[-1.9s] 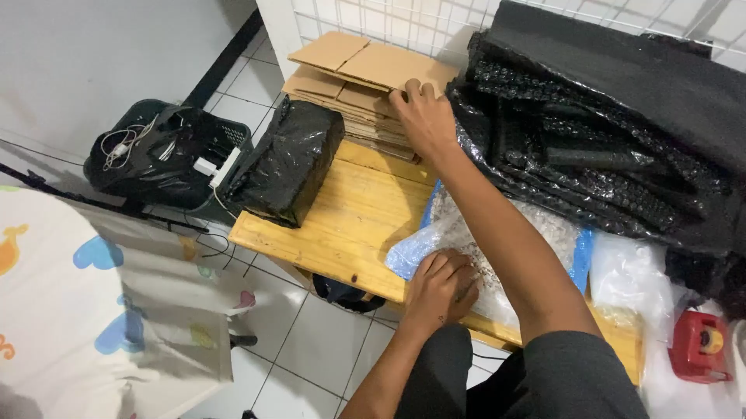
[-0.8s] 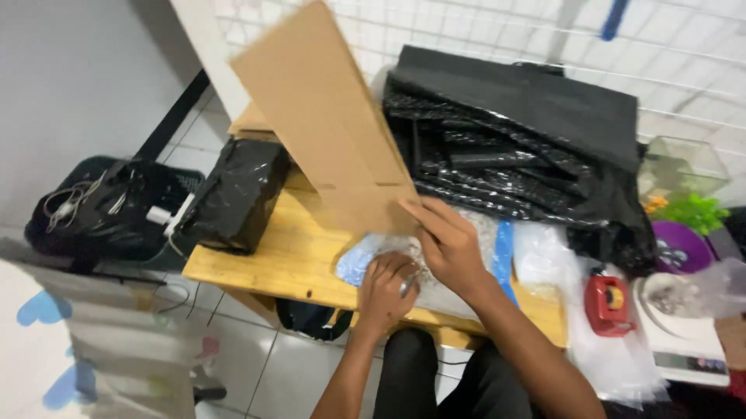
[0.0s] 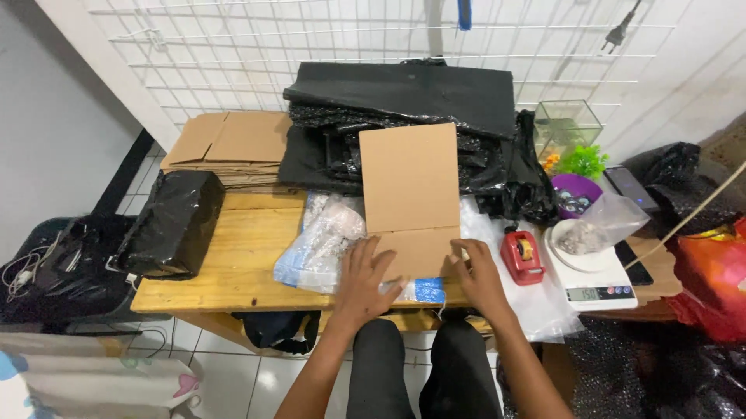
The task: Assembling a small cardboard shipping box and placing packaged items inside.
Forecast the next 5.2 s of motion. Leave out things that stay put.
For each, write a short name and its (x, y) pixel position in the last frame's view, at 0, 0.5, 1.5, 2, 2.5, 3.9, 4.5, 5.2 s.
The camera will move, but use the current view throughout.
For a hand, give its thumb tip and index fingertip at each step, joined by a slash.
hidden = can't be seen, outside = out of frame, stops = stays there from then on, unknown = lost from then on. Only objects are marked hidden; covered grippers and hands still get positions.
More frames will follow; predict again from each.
small brown cardboard box: (411, 200) (407, 201) (409, 196) (424, 191) (453, 168) (458, 177) (457, 204) (453, 221)
left hand: (400, 281)/(393, 254) (452, 279)/(448, 246) (405, 246)/(390, 222) (403, 241)/(386, 212) (429, 238)/(433, 189) (440, 270)/(448, 233) (439, 251)/(436, 229) (406, 230)/(419, 216)
right hand: (456, 255)/(454, 241) (311, 384)/(350, 372) (436, 240)/(435, 220) (448, 225)/(457, 212) (458, 225)/(471, 205) (441, 217)/(458, 184) (474, 213)/(474, 191) (509, 247)/(507, 225)

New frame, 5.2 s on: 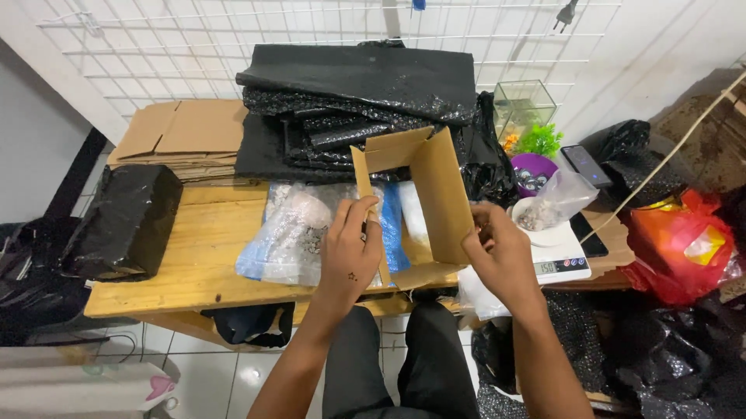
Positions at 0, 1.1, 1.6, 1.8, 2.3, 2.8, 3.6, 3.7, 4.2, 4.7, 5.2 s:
small brown cardboard box: (414, 207) (422, 219) (424, 222) (422, 225) (423, 226) (418, 223) (419, 223) (419, 224) (416, 213) stops
left hand: (366, 218)/(380, 203) (396, 221)/(387, 157) (399, 202)/(408, 189) (420, 210)/(427, 180) (419, 186)/(413, 177) (409, 157)/(410, 162) (422, 189)/(420, 168) (421, 190)/(418, 174) (432, 241)/(416, 230) (429, 266)/(417, 265) (423, 250)/(392, 202)
right hand: (470, 231)/(468, 210) (459, 250)/(458, 208) (461, 243)/(461, 208) (461, 244)/(460, 208) (461, 249)/(457, 202) (453, 250)/(436, 214) (434, 255)/(429, 225) (425, 265)/(430, 224) (442, 257)/(442, 217) (469, 247)/(447, 216) (438, 246)/(434, 221)

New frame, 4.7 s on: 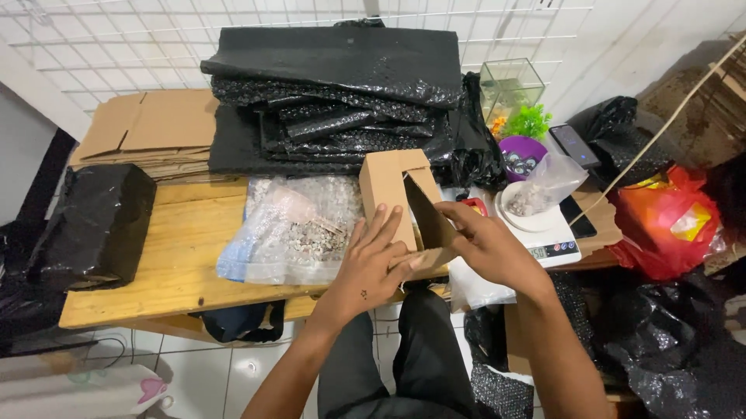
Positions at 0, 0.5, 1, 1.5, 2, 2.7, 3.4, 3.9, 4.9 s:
small brown cardboard box: (406, 209) (400, 210) (397, 212) (425, 195) (409, 227) (402, 224) (398, 222) (395, 224) (395, 230)
left hand: (418, 261)/(405, 260) (411, 245)/(377, 195) (404, 236)/(367, 198) (403, 271)/(387, 226) (368, 249)/(368, 223) (355, 229)/(353, 229) (383, 242)/(365, 228) (407, 261)/(372, 219) (409, 293)/(389, 250)
right hand: (458, 240)/(435, 208) (427, 240)/(422, 213) (412, 233)/(430, 194) (447, 253)/(471, 208) (468, 220)/(442, 206) (454, 220)/(444, 213) (417, 237)/(433, 213) (426, 238)/(426, 196) (405, 187)/(405, 164)

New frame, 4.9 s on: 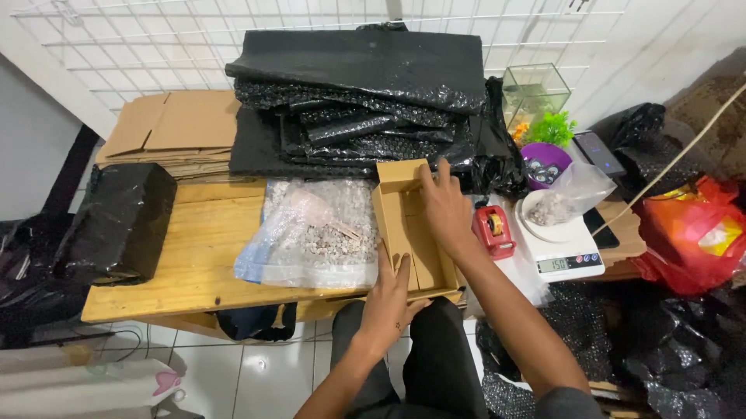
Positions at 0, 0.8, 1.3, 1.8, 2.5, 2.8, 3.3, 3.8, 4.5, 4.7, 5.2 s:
small brown cardboard box: (414, 236) (423, 235) (434, 234) (431, 239) (405, 256) (404, 259) (426, 264) (453, 250) (411, 236) stops
small black plastic bag: hidden hidden hidden hidden hidden hidden hidden (495, 148) (534, 116) (484, 188) (416, 266)
left hand: (426, 301)/(407, 256) (426, 304)/(414, 271) (429, 303)/(405, 303) (439, 306)/(409, 258) (407, 292)/(375, 255) (404, 292)/(377, 255) (403, 290)/(369, 252) (389, 272)/(346, 242) (384, 265)/(355, 236) (388, 253)/(360, 219) (341, 260)/(319, 222)
right hand: (425, 193)/(425, 170) (422, 192)/(425, 190) (421, 199)/(424, 188) (437, 188)/(432, 175) (444, 204)/(455, 181) (449, 204)/(455, 188) (466, 194)/(470, 182) (485, 162)/(496, 146) (585, 122)/(571, 125) (540, 183)/(517, 186) (482, 221)/(476, 231)

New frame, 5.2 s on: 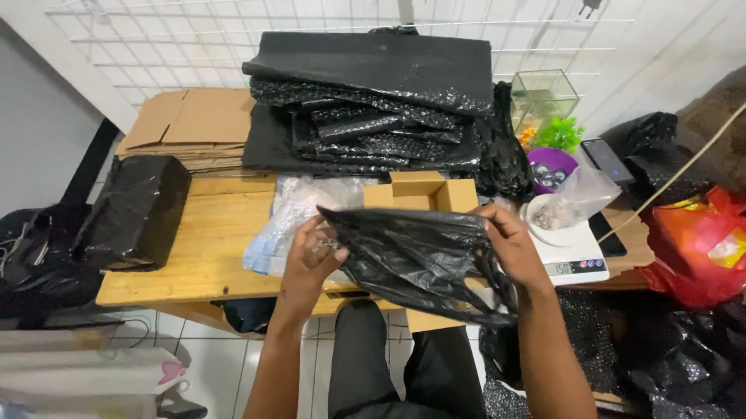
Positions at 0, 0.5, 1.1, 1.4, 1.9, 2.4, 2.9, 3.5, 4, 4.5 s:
small black plastic bag: (417, 258) (412, 249) (418, 261) (424, 284) (428, 263) (442, 263) (443, 262) (447, 260) (446, 253) (433, 229)
left hand: (345, 249)/(325, 213) (328, 260)/(327, 243) (346, 276)/(347, 251) (369, 297)/(374, 276) (369, 287)/(365, 289) (381, 290)/(374, 277) (367, 271)/(384, 268) (396, 274)/(391, 283) (382, 268)/(378, 277) (378, 260)/(371, 258)
right hand: (484, 216)/(478, 226) (488, 201)/(475, 214) (476, 218)/(469, 206) (394, 245)/(385, 230) (435, 198)/(431, 201) (456, 199)/(446, 191) (480, 200)/(475, 186) (471, 213)/(471, 178) (466, 210)/(470, 207) (414, 299)/(420, 254)

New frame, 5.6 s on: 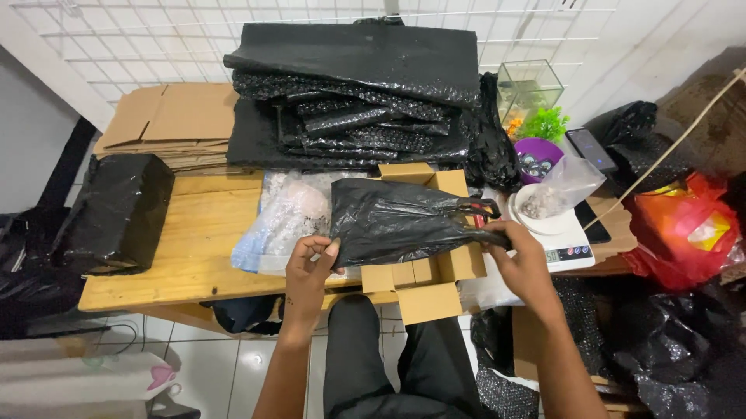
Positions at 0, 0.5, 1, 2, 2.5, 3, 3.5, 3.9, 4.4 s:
small black plastic bag: (402, 221) (409, 219) (417, 229) (414, 243) (420, 240) (416, 239) (416, 247) (416, 247) (426, 235)
left hand: (333, 243)/(330, 244) (337, 244)/(334, 243) (351, 254)/(347, 232) (359, 272)/(349, 238) (364, 271)/(349, 233) (363, 273)/(343, 232) (360, 263)/(345, 233) (358, 218)/(349, 202) (372, 227)/(362, 202)
right hand: (486, 245)/(481, 227) (511, 243)/(504, 226) (515, 253)/(512, 242) (472, 215)/(468, 205) (485, 196)/(490, 186) (477, 289)/(477, 263) (504, 258)/(497, 225) (488, 224)/(485, 214) (501, 194)/(504, 186)

